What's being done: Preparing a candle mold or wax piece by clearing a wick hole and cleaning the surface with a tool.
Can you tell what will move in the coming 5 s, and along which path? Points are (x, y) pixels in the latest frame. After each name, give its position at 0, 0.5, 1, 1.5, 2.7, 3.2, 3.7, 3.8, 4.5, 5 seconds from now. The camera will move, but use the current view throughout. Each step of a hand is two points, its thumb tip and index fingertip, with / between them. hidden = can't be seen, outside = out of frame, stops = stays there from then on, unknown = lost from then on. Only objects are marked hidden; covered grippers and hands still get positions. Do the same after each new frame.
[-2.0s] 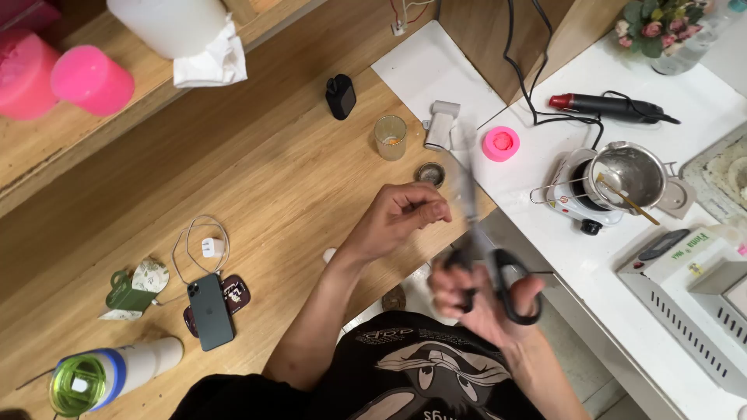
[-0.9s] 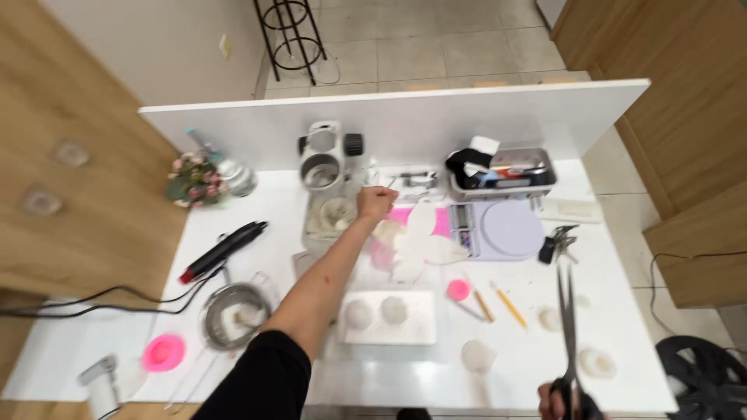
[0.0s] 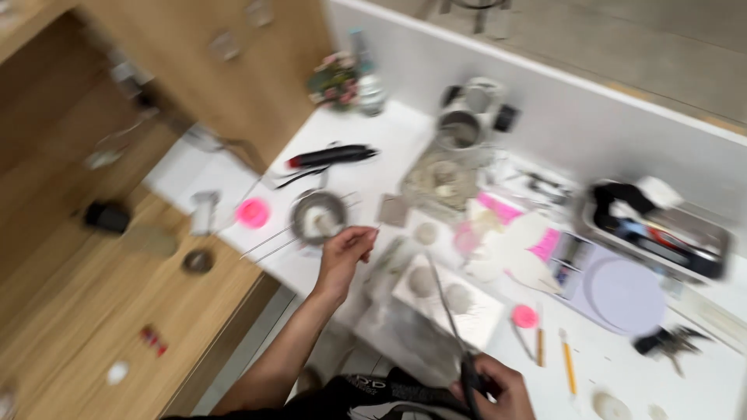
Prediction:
black-handled scissors: (459, 343) (266, 330) (178, 306) (183, 323) stops
round white wax candle: (117, 372) (117, 372) (117, 372) (117, 372) (146, 369) (153, 364) (225, 284) (228, 281) (242, 291) (245, 298)
short white wick: hidden (130, 361) (73, 416) outside hidden (351, 215) (173, 311) (162, 318) (167, 345) (154, 359)
left hand: (371, 236)/(376, 232) (126, 371)/(141, 372) outside outside (138, 378)/(122, 362) (124, 369)/(122, 359) (121, 311)/(160, 282) (112, 314)/(157, 282) (108, 339)/(167, 296) (118, 357)/(169, 307)
right hand: (456, 385)/(471, 386) (251, 365)/(274, 360) (147, 354)/(142, 334) outside (357, 214)/(366, 213) (359, 214)/(359, 211) (187, 312)/(188, 309) (174, 319)/(176, 316) (175, 349)/(179, 345) (162, 364)/(165, 360)

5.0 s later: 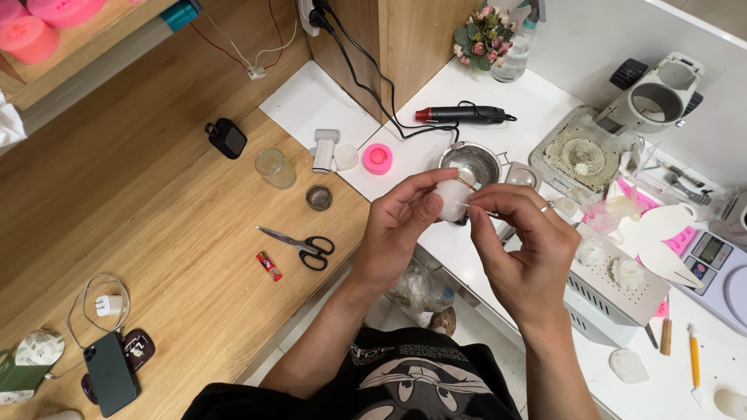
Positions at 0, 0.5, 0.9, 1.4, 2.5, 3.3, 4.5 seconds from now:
round white wax candle: (452, 199) (456, 201) (456, 200) (455, 197) (450, 191) (624, 223) outside
short white wick: (466, 205) (467, 207) (468, 208) (467, 205) (496, 201) (650, 243) outside
left hand: (437, 197)/(453, 173) (443, 203)/(459, 175) (446, 203)/(459, 176) (449, 202)/(458, 175) (431, 185)/(452, 169) (647, 242)/(645, 243) outside
right hand: (474, 210)/(480, 205) (474, 211)/(481, 205) (472, 208)/(480, 204) (471, 203)/(478, 199) (508, 204)/(509, 201) (656, 252)/(631, 258) outside

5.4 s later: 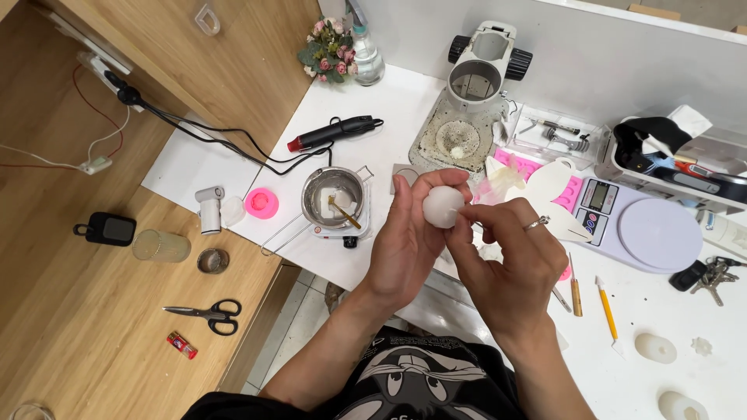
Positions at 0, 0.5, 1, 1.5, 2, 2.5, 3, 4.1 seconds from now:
round white wax candle: (442, 207) (438, 202) (437, 203) (384, 216) (345, 199) (317, 187) (364, 197) (342, 205)
short white wick: (454, 210) (448, 205) (454, 209) (392, 214) (384, 206) (376, 198) (368, 190) (345, 195)
wooden-handled awl: (574, 286) (574, 286) (574, 286) (574, 286) (568, 274) (599, 261) (452, 204) (430, 210)
left hand: (390, 176)/(459, 178) (399, 179)/(457, 179) (394, 173)/(456, 173) (367, 191)/(395, 192) (317, 187)/(311, 195) (313, 175)/(328, 176) (335, 175)/(367, 174) (313, 179)/(343, 181)
right hand: (456, 217)/(468, 209) (452, 209)/(458, 203) (453, 213)/(468, 190) (655, 227)/(631, 241) (566, 283)/(581, 295) (593, 257)/(626, 246) (462, 217)/(451, 197) (419, 203)/(412, 203)

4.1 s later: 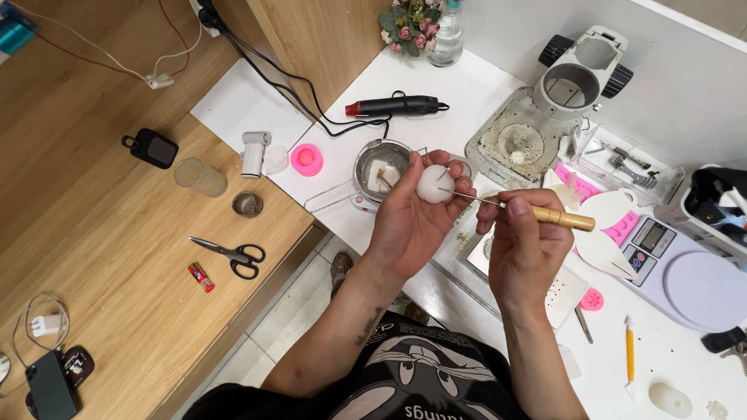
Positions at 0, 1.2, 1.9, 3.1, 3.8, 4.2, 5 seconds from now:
round white wax candle: (435, 184) (407, 184) (368, 163) (374, 166) (381, 168) (374, 165) hidden
short white wick: (442, 175) (413, 173) (373, 156) (380, 160) (386, 162) (379, 159) hidden
wooden-handled awl: (528, 211) (465, 187) (363, 151) (362, 144) (383, 147) (384, 146) (416, 171)
left hand: (411, 151)/(445, 161) (383, 151)/(413, 159) (347, 133)/(369, 146) (363, 135)/(376, 148) (366, 137)/(381, 151) (356, 136)/(375, 148) (369, 144)/(372, 148)
right hand: (520, 201)/(508, 200) (478, 189)/(467, 194) (435, 181)/(426, 184) (440, 175)/(427, 179) (445, 172)/(434, 178) (439, 168)/(429, 174) (420, 181)/(421, 180)

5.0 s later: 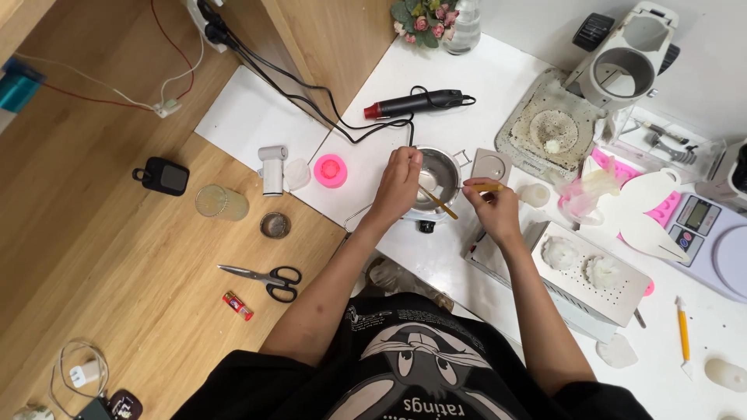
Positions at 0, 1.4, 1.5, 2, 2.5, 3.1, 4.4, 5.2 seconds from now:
round white wax candle: hidden (419, 166) (420, 169) (436, 167) (435, 168) (413, 171) (408, 189) hidden
wooden-handled awl: (484, 187) (483, 171) (478, 174) (458, 175) (459, 173) (481, 174) (473, 184) (426, 182)
left hand: (417, 157)/(417, 159) (433, 163)/(432, 162) (421, 153)/(430, 154) (433, 152)/(448, 149) (446, 161)/(455, 151) (407, 154)/(426, 155) (434, 177)/(436, 179) (371, 187)/(377, 198)
right hand: (469, 188)/(468, 187) (464, 177)/(466, 168) (456, 178)/(461, 161) (453, 175)/(449, 166) (454, 173)/(452, 170) (468, 174)/(469, 180) (448, 184)/(445, 192) (437, 175)/(441, 181)

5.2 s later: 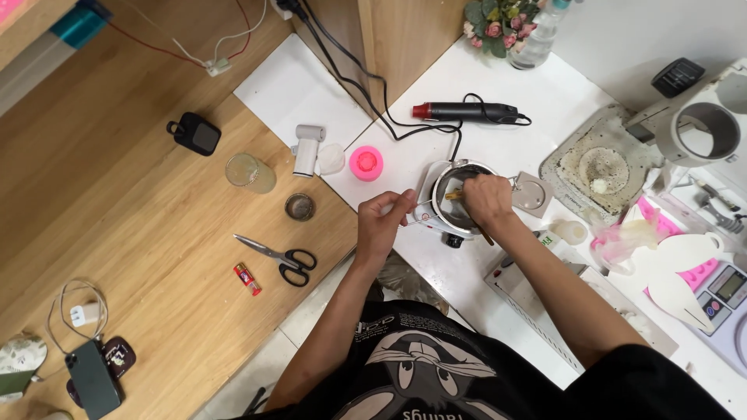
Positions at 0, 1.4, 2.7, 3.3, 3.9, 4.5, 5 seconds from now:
round white wax candle: hidden (497, 210) (468, 209) (388, 257) (270, 356) outside outside
short white wick: hidden (521, 218) (495, 217) (392, 219) (247, 332) (108, 393) outside
wooden-handled awl: (459, 195) (557, 228) (539, 224) (429, 225) (282, 306) (136, 386) (24, 410)
red lighter: (247, 279) (247, 279) (247, 279) (247, 279) (247, 279) (247, 279) (232, 259)
left hand: (412, 195)/(415, 207) (476, 170)/(523, 185) (446, 187)/(479, 181) (392, 232)/(401, 224) (256, 339)/(261, 333) (121, 399)/(128, 392) outside
right hand: (472, 190)/(474, 196) (535, 221)/(530, 228) (513, 219)/(509, 230) (402, 227)/(401, 225) (275, 335)/(273, 326) (143, 393)/(118, 385) (221, 281)/(235, 246)

